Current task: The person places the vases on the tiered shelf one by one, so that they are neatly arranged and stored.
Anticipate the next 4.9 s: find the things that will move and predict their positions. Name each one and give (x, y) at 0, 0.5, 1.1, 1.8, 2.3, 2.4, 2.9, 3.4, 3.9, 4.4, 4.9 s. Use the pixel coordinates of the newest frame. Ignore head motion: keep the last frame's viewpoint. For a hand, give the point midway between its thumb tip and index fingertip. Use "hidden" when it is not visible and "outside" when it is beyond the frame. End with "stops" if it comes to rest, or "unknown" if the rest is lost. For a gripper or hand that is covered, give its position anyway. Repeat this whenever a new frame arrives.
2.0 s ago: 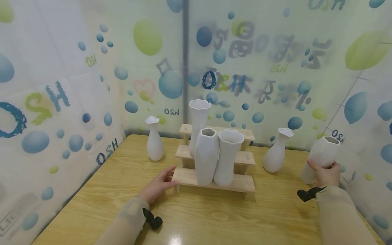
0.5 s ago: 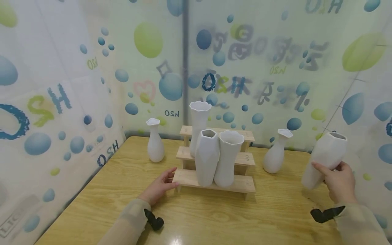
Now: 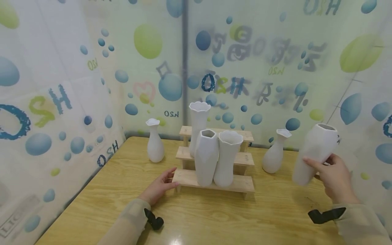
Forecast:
tall white faceted vase: (315, 153) (296, 145) (275, 136) (260, 132) (252, 131) (250, 131) (246, 131) (243, 129) (241, 128) stops
right hand: (308, 154) (290, 145) (271, 135) (256, 133) (246, 132) (245, 132) (242, 132) (239, 132) (238, 132) stops

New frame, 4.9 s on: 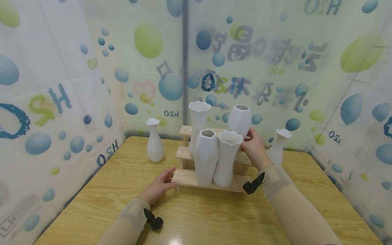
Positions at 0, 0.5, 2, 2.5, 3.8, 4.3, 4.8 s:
small white narrow-necked vase: (276, 152) (276, 152) (276, 153) (275, 152) (275, 149) (278, 144) (280, 136)
right hand: (236, 133) (238, 134) (277, 154) (274, 156) (272, 152) (275, 146) (278, 138)

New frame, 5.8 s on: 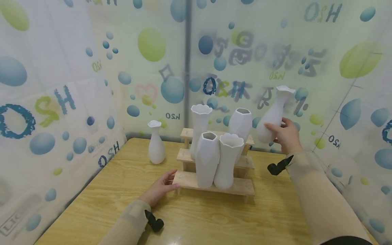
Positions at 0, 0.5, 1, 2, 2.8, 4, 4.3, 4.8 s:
small white narrow-necked vase: (274, 116) (263, 113) (256, 113) (250, 110) (247, 107) stops
right hand: (270, 119) (259, 117) (253, 117) (247, 119) (246, 119) (259, 157) (253, 172) (245, 184)

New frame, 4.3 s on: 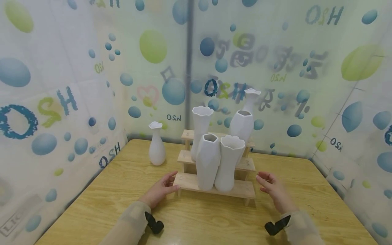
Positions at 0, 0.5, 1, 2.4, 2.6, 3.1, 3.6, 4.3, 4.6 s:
left hand: (175, 179) (175, 179) (175, 179) (143, 151) (144, 150) (149, 146) (152, 145) (155, 147) (154, 148)
right hand: (254, 174) (246, 186) stops

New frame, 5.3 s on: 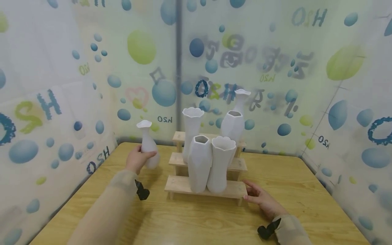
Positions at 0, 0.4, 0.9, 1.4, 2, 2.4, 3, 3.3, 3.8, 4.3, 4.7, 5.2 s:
small white narrow-necked vase: (148, 146) (148, 137) (151, 125) (159, 117) (168, 113) (175, 111) (181, 109) (184, 107) stops
left hand: (147, 148) (147, 139) (150, 128) (158, 120) (167, 117) (174, 115) (181, 115) stops

